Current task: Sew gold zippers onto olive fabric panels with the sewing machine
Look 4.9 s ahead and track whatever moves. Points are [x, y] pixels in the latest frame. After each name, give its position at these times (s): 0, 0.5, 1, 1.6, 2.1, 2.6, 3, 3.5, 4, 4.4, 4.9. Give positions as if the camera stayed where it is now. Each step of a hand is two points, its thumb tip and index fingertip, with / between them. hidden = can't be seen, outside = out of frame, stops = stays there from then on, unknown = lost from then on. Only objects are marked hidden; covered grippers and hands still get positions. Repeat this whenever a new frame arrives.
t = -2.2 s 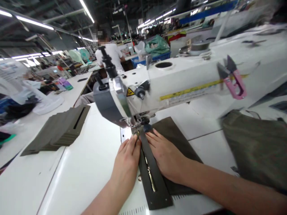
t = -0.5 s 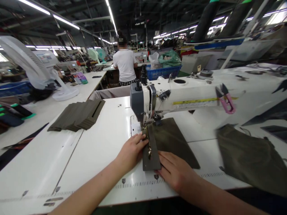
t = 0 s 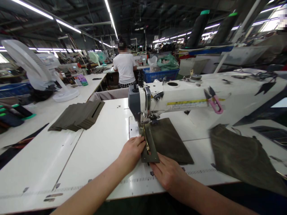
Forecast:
olive fabric panel with gold zipper: [154, 140] [154, 133] [154, 127] [152, 124] [150, 123] [150, 127] [150, 128] [150, 127] [155, 124] [157, 123] [159, 121]
left hand: [143, 147]/[148, 143] [144, 139]/[147, 136] [139, 132]/[144, 131] [139, 134]/[140, 135] [145, 142]/[146, 144] [145, 141]/[145, 144] [145, 142]/[144, 145] [144, 146]/[143, 147] [142, 144]/[146, 141] [142, 137]/[145, 136] [141, 131]/[142, 132]
right hand: [154, 166]/[149, 165] [151, 154]/[146, 153] [149, 142]/[145, 143] [145, 133]/[146, 132] [151, 129]/[148, 130] [151, 129]/[149, 129] [150, 129]/[150, 130] [152, 129]/[150, 131] [152, 139]/[148, 140] [152, 133]/[148, 136] [150, 129]/[148, 134]

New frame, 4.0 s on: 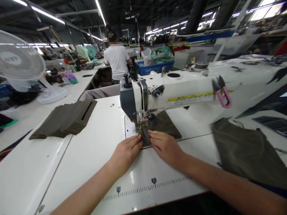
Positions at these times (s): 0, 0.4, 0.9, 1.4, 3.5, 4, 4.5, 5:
olive fabric panel with gold zipper: [153, 124] [155, 122] [157, 120] [157, 120] [163, 134] [159, 141] [161, 137] [161, 137]
left hand: [140, 148]/[145, 144] [140, 140]/[143, 138] [139, 133]/[140, 134] [138, 132]/[139, 134] [154, 167]/[161, 161] [152, 173]/[148, 174] [190, 171]/[188, 148] [138, 138]/[140, 134]
right hand: [151, 141]/[146, 142] [150, 134]/[147, 138] [148, 130]/[147, 134] [147, 129]/[147, 133] [157, 115]/[162, 115] unknown

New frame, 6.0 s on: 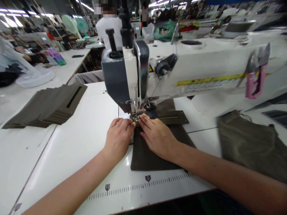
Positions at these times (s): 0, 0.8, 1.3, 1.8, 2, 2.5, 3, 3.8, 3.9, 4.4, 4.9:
olive fabric panel with gold zipper: [161, 124] [159, 122] [158, 120] [150, 137] [141, 153] [141, 160] [146, 161] [155, 142] [153, 153] [153, 149] [158, 147]
left hand: [133, 127]/[135, 126] [133, 123]/[133, 125] [131, 122]/[132, 125] [127, 132]/[131, 134] [128, 146]/[137, 141] [130, 140]/[134, 135] [138, 140]/[141, 140] [128, 145]/[135, 147] [128, 157]/[137, 155] [130, 144]/[137, 134] [133, 138]/[135, 136]
right hand: [141, 132]/[138, 121] [141, 123]/[138, 120] [140, 121]/[137, 122] [163, 143]/[154, 129] [162, 170]/[154, 169] [153, 163]/[158, 173] [159, 163]/[161, 173] unknown

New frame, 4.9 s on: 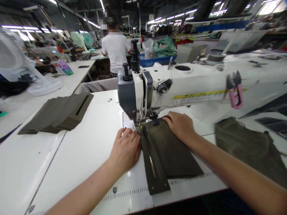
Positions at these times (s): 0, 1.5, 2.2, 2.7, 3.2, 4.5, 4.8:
olive fabric panel with gold zipper: [161, 152] [156, 153] [156, 145] [155, 142] [152, 133] stops
left hand: [138, 142]/[140, 141] [138, 144]/[144, 140] [138, 150]/[144, 146] [139, 152]/[144, 147] [137, 140]/[143, 136] [137, 139]/[143, 134] [137, 147]/[143, 141]
right hand: [165, 117]/[169, 118] [148, 140]/[145, 138] [149, 171]/[143, 153] [152, 174]/[143, 160] [149, 157]/[141, 147] [145, 123]/[146, 124] [145, 160]/[143, 139]

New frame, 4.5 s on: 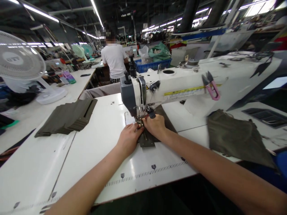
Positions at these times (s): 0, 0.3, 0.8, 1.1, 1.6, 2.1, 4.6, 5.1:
olive fabric panel with gold zipper: [152, 127] [151, 127] [154, 121] [153, 118] [151, 118] [155, 115] [157, 132] [159, 130]
left hand: [139, 134]/[145, 129] [140, 139]/[145, 135] [141, 132]/[145, 129] [138, 128]/[142, 127] [141, 132]/[143, 132] [138, 126]/[141, 127] [136, 134]/[135, 145] [176, 161]/[172, 137]
right hand: [146, 120]/[147, 121] [148, 150]/[145, 133] [145, 141]/[143, 127] [145, 135]/[142, 123] [146, 131]/[142, 128] [144, 124]/[141, 125] unknown

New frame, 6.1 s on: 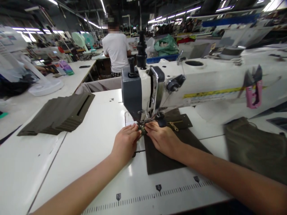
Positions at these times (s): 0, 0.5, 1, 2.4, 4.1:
left hand: [141, 134]/[143, 136] [139, 131]/[142, 133] [139, 131]/[142, 132] [137, 131]/[141, 133] [94, 129]/[90, 124]

